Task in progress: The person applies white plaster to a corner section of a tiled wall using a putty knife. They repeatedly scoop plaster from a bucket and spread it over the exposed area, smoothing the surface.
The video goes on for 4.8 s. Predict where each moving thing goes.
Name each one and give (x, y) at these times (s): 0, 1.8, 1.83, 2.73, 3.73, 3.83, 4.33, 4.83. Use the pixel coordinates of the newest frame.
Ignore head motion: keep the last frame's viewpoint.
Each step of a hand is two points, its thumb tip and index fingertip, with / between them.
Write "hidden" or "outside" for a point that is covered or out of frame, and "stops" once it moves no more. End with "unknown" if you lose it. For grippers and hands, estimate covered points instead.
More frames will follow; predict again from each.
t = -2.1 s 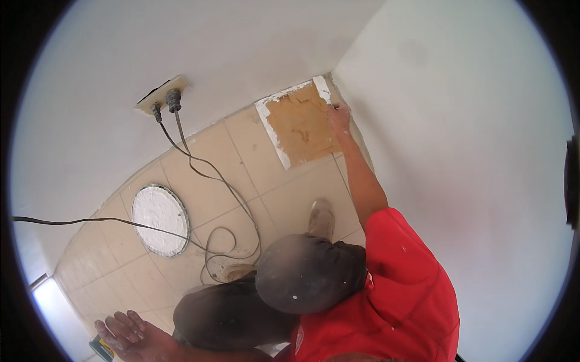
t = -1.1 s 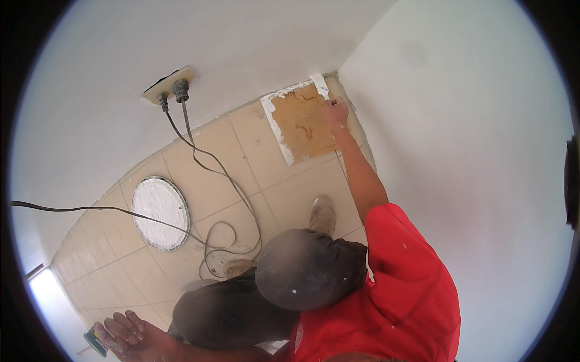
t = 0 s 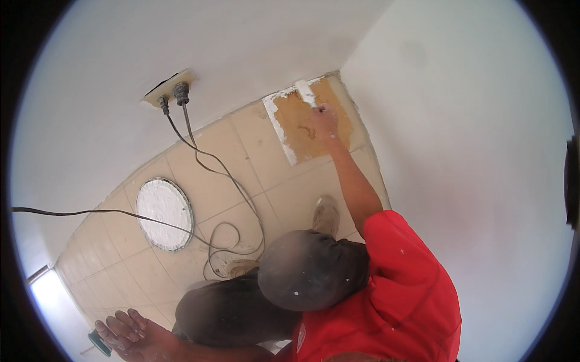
plaster-coated putty knife: (311, 100) (315, 103) (313, 103) (304, 100) (287, 111) (295, 110) (296, 108) (297, 101)
left hand: (112, 334)/(96, 312) (113, 339)/(98, 315) (113, 340)/(98, 316) (112, 340)/(97, 316) (112, 342)/(99, 321) (112, 343)/(100, 323) (113, 350)/(101, 330) (111, 341)/(99, 316)
right hand: (314, 109)/(315, 113) (317, 111)/(318, 115) (316, 111)/(317, 115) (312, 105)/(315, 108) (291, 119)/(295, 122) (298, 118)/(301, 122) (298, 116)/(300, 120) (299, 111)/(302, 115)

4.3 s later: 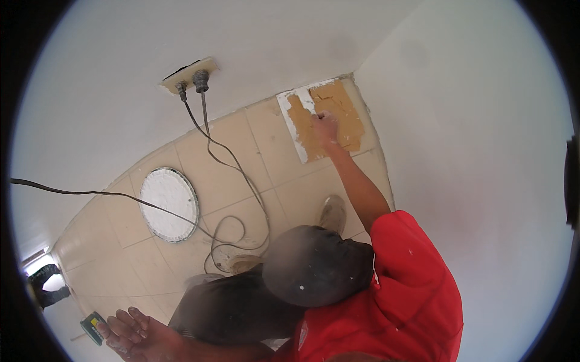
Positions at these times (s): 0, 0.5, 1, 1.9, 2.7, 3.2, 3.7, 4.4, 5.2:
plaster-coated putty knife: (311, 107) (312, 100) (329, 100) (343, 91) (296, 116) (288, 121) (329, 142) (363, 161) (352, 159)
left hand: (113, 339)/(101, 318) (111, 330)/(100, 303) (122, 301)/(120, 290) (111, 316)/(105, 299) (255, 256)/(259, 256) (260, 261)/(261, 249) (281, 190)/(277, 191) (312, 154)/(308, 138) (328, 152)/(326, 128)
right hand: (312, 114)/(314, 119) (314, 110)/(316, 114) (317, 120)/(320, 111) (340, 101)/(342, 104) (299, 127)/(301, 134) (288, 144)/(292, 138) (322, 161)/(324, 164) (356, 174)/(360, 178) (347, 172)/(352, 176)

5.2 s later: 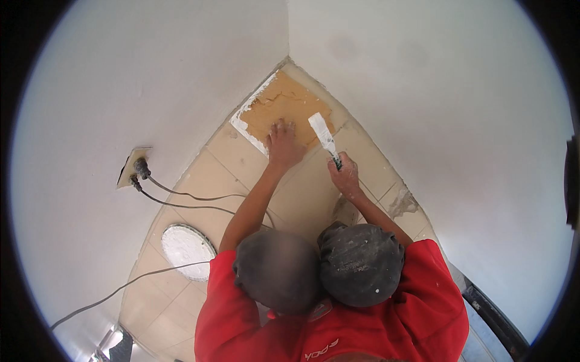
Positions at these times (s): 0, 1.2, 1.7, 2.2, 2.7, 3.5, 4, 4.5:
plaster-coated putty knife: (329, 145) (319, 135) (283, 157) (275, 160) (271, 163) (267, 163) (272, 160) (295, 135)
left hand: (303, 147)/(290, 123) (301, 152)/(295, 143) (296, 167)/(294, 169) (284, 176)/(280, 176) (279, 178)/(276, 176) (275, 178)/(272, 176) (278, 173)/(275, 171) (269, 193)/(275, 190)
right hand: (329, 160)/(336, 161) (330, 151)/(331, 153) (303, 167)/(303, 164) (324, 107)/(329, 114) (327, 108)/(329, 111) (315, 130)/(320, 132) (306, 143)/(310, 142) (304, 153)/(302, 149)

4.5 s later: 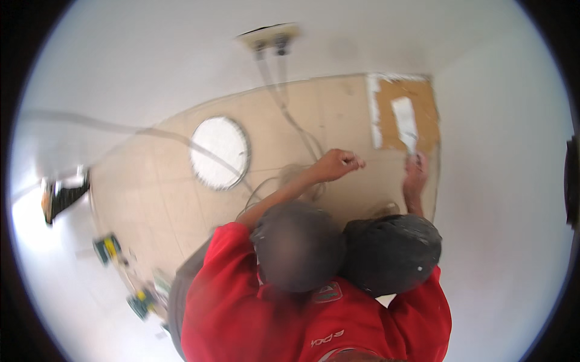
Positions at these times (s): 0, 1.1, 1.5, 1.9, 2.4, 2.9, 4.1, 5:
plaster-coated putty knife: (410, 138) (211, 131) (213, 132) (220, 129) (294, 135) (413, 121) (422, 93) (424, 96)
left hand: (355, 165)/(359, 166) (298, 178)/(304, 184) (296, 178)/(303, 186) (298, 177)/(303, 185) (295, 177)/(302, 185) (306, 181)/(299, 186) (308, 177)/(302, 180) (307, 177)/(301, 182)
right hand: (406, 158)/(405, 152) (216, 125)/(220, 122) (219, 121)/(221, 119) (230, 122)/(233, 117) (314, 131)/(325, 139) (415, 139)/(409, 139) (422, 104)/(425, 107) (422, 107)/(426, 110)

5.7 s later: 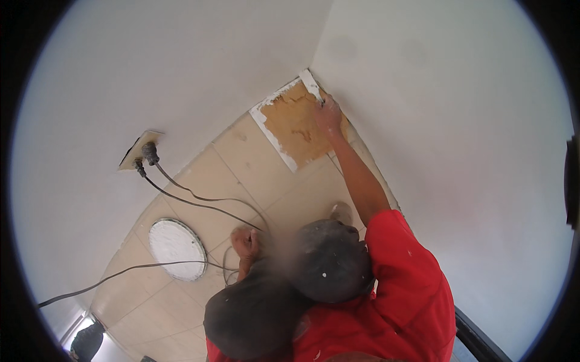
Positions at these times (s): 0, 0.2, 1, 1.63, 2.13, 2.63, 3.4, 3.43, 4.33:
plaster-coated putty knife: (314, 90) (315, 93) (312, 94) (313, 86) (287, 101) (304, 94) (285, 107) (286, 106) (301, 92)
right hand: (318, 101)/(324, 102) (318, 101)/(323, 102) (319, 103)/(324, 105) (313, 97)/(319, 98) (301, 107)/(305, 107) (310, 105)/(315, 105) (293, 113)/(299, 113) (295, 112)/(300, 113) (308, 105)/(313, 106)

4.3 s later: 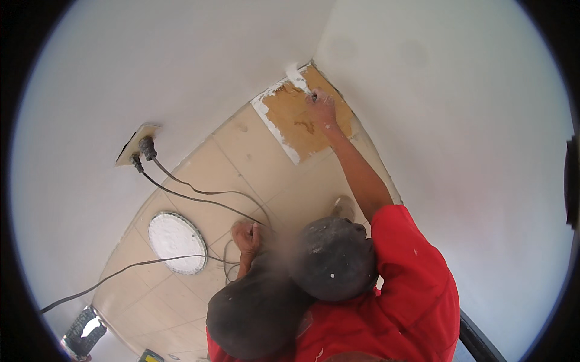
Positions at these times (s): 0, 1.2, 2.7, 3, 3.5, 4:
plaster-coated putty knife: (302, 84) (318, 66) (314, 75) (313, 75) (324, 34) (332, 34)
right hand: (309, 97)/(314, 98) (318, 82)/(326, 80) (310, 84)/(314, 87) (310, 89)/(315, 92) (318, 49)/(322, 54) (326, 45)/(328, 52)

